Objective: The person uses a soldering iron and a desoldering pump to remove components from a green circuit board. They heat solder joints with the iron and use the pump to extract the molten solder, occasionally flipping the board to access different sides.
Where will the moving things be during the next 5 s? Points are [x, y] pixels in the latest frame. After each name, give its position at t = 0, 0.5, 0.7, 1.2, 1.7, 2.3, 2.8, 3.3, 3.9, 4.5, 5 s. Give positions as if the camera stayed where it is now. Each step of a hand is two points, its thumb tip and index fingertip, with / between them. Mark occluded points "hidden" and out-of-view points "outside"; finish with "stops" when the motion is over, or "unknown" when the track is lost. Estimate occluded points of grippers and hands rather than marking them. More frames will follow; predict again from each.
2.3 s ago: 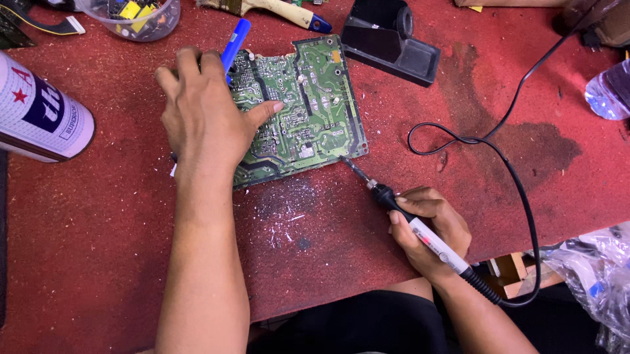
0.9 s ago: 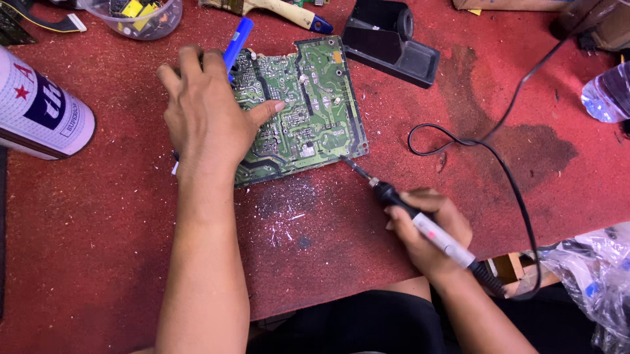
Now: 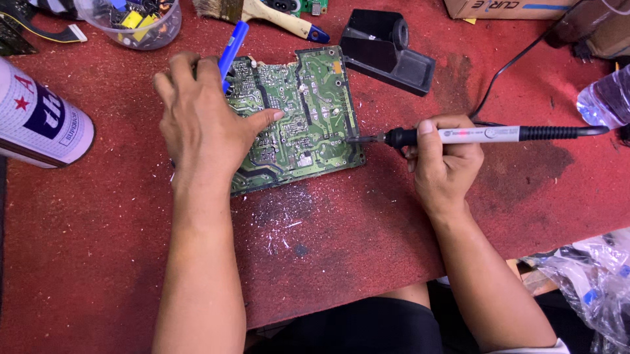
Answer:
green circuit board: [280, 124] [277, 144] [285, 164] [281, 169] [281, 171] [278, 172] stops
soldering iron: [448, 136] [422, 197] [422, 209] [413, 202] [414, 193] [408, 195] [401, 195] [392, 199] [396, 181] [408, 157] [427, 146]
blue and silver desoldering pump: [214, 87] [183, 101] [185, 130] [201, 128] [219, 128] [219, 128] [218, 131] [224, 132] [226, 134] [227, 137] [217, 138]
left hand: [281, 113]/[212, 66] [241, 100]/[185, 99] [243, 130]/[193, 135] [257, 136]/[208, 148] [271, 135]/[226, 147] [268, 137]/[221, 138] [263, 141]/[230, 97] [268, 143]/[238, 79] [268, 143]/[232, 82] [267, 143]/[229, 83] [259, 142]/[234, 123]
right hand: [427, 122]/[426, 130] [398, 186]/[406, 173] [400, 196]/[407, 182] [390, 189]/[398, 175] [389, 183]/[398, 166] [381, 186]/[390, 171] [376, 188]/[385, 170] [367, 189]/[380, 173] [368, 168]/[379, 158] [380, 143]/[386, 140] [400, 136]/[404, 130]

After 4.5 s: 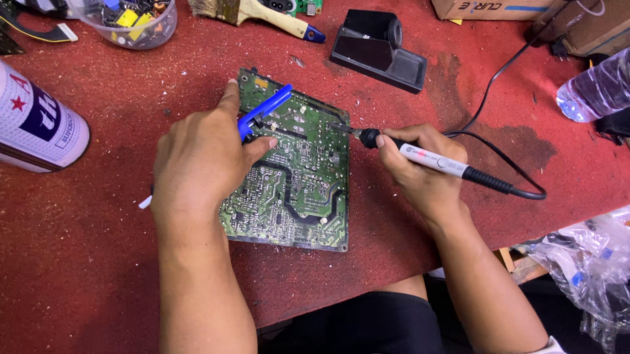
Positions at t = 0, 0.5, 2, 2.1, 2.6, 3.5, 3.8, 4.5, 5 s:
green circuit board: [282, 167] [278, 171] [279, 169] [279, 170] [278, 169] [284, 166] [281, 162] [267, 164] [260, 164]
soldering iron: [409, 151] [426, 141] [425, 142] [425, 142] [424, 142] [424, 146] [425, 147] [412, 138] [412, 135]
blue and silver desoldering pump: [230, 136] [221, 135] [224, 132] [224, 133] [224, 132] [232, 106] [355, 174] [329, 214] [319, 214]
left hand: [272, 141]/[231, 82] [263, 141]/[236, 122] [260, 138]/[234, 120] [260, 138]/[235, 118] [261, 138]/[234, 120] [264, 103]/[215, 73] [357, 161]/[349, 153] [335, 200]/[320, 172] [330, 196]/[323, 178]
right hand: [382, 139]/[387, 135] [400, 132]/[403, 127] [398, 133]/[396, 127] [398, 132]/[397, 126] [395, 135]/[401, 130] [393, 138]/[404, 139] [392, 137]/[407, 142] [379, 131]/[388, 128] [377, 128]/[386, 123]

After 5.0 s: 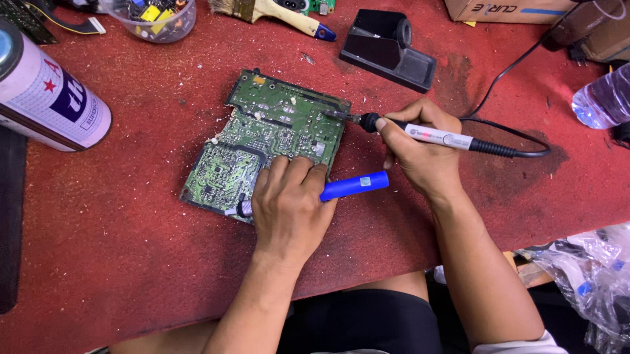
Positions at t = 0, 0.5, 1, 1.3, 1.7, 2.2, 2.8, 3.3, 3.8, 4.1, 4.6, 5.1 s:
green circuit board: [264, 152] [263, 152] [271, 143] [258, 123] [258, 127] [258, 127] [253, 117] [287, 112] [281, 108] [279, 109] stops
soldering iron: [413, 132] [415, 126] [431, 147] [409, 162] [408, 164] [420, 157] [447, 124] [448, 125] [431, 139] [427, 137] [423, 138] [421, 139]
blue and silver desoldering pump: [310, 195] [309, 196] [300, 204] [229, 200] [267, 229] [220, 193] stops
left hand: [330, 187]/[323, 169] [325, 181]/[324, 174] [316, 198]/[314, 195] [265, 203]/[267, 188] [324, 228]/[287, 207] [322, 196]/[315, 176] [275, 141]/[289, 147] [292, 139]/[296, 153] [283, 130]/[285, 152] [277, 129]/[282, 155] stops
right hand: [379, 124]/[389, 119] [380, 120]/[389, 115] [397, 135]/[406, 127] [377, 150]/[386, 141] [375, 151]/[385, 151] [387, 142]/[397, 135] [413, 108]/[426, 99] [423, 107]/[430, 107] [414, 126]/[412, 129] [411, 128]/[409, 129] [404, 128]/[401, 132] [403, 128]/[401, 132]

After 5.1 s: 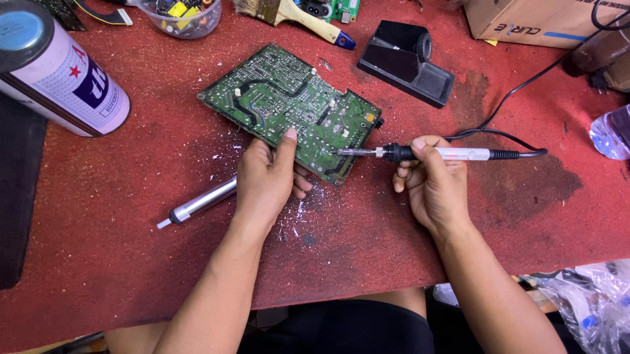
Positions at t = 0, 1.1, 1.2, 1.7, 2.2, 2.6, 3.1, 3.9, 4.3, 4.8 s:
left hand: [288, 132]/[293, 154] [277, 128]/[287, 150] stops
right hand: [415, 141]/[413, 145] [418, 145]/[422, 150] [417, 145]/[420, 150] [416, 145]/[419, 148] [412, 150]/[417, 151] stops

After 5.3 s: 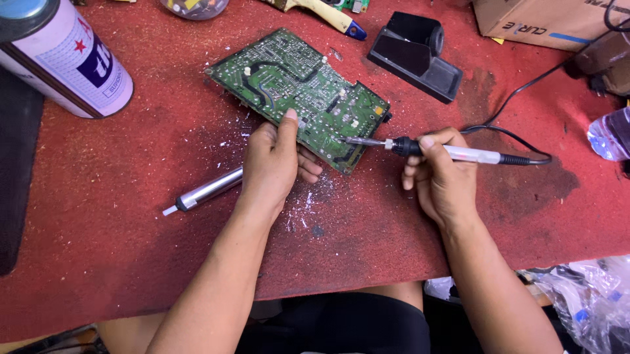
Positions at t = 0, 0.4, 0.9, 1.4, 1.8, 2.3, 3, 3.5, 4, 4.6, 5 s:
soldering iron: [441, 150] [446, 150] [447, 151] [454, 148] [453, 106] [463, 119] [455, 121] [453, 109] [459, 119] [461, 124] [460, 125]
right hand: [423, 140]/[426, 145] [431, 138]/[432, 146] [431, 138]/[433, 143] [428, 133]/[433, 141] [406, 99]/[420, 110] [428, 103]/[442, 125] [417, 105]/[432, 124] [418, 95]/[433, 118] [427, 106]/[435, 118] stops

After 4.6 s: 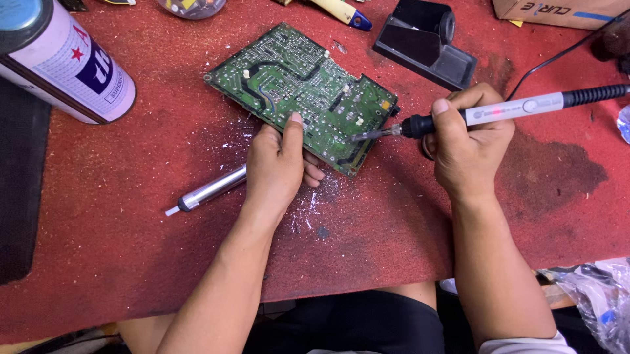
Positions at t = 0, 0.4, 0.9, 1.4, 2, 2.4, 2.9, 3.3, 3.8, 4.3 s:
soldering iron: [471, 116] [471, 117] [463, 111] [465, 135] [461, 152] [451, 146] [446, 143] [451, 150] [468, 146] [475, 146]
left hand: [291, 117]/[304, 141] [291, 117]/[303, 140] [295, 112]/[303, 137] [296, 113]/[303, 138] [297, 113]/[302, 139] [299, 115]/[305, 143] [300, 116]/[306, 143] [300, 116]/[308, 147] [301, 115]/[306, 144] [306, 117]/[305, 143]
right hand: [437, 103]/[443, 118] [434, 102]/[442, 115] [425, 100]/[434, 114] [431, 114]/[441, 130] [422, 128]/[437, 146] [412, 118]/[427, 142] [406, 117]/[420, 141] [412, 126]/[426, 145] [424, 135]/[435, 138] [442, 129]/[444, 138]

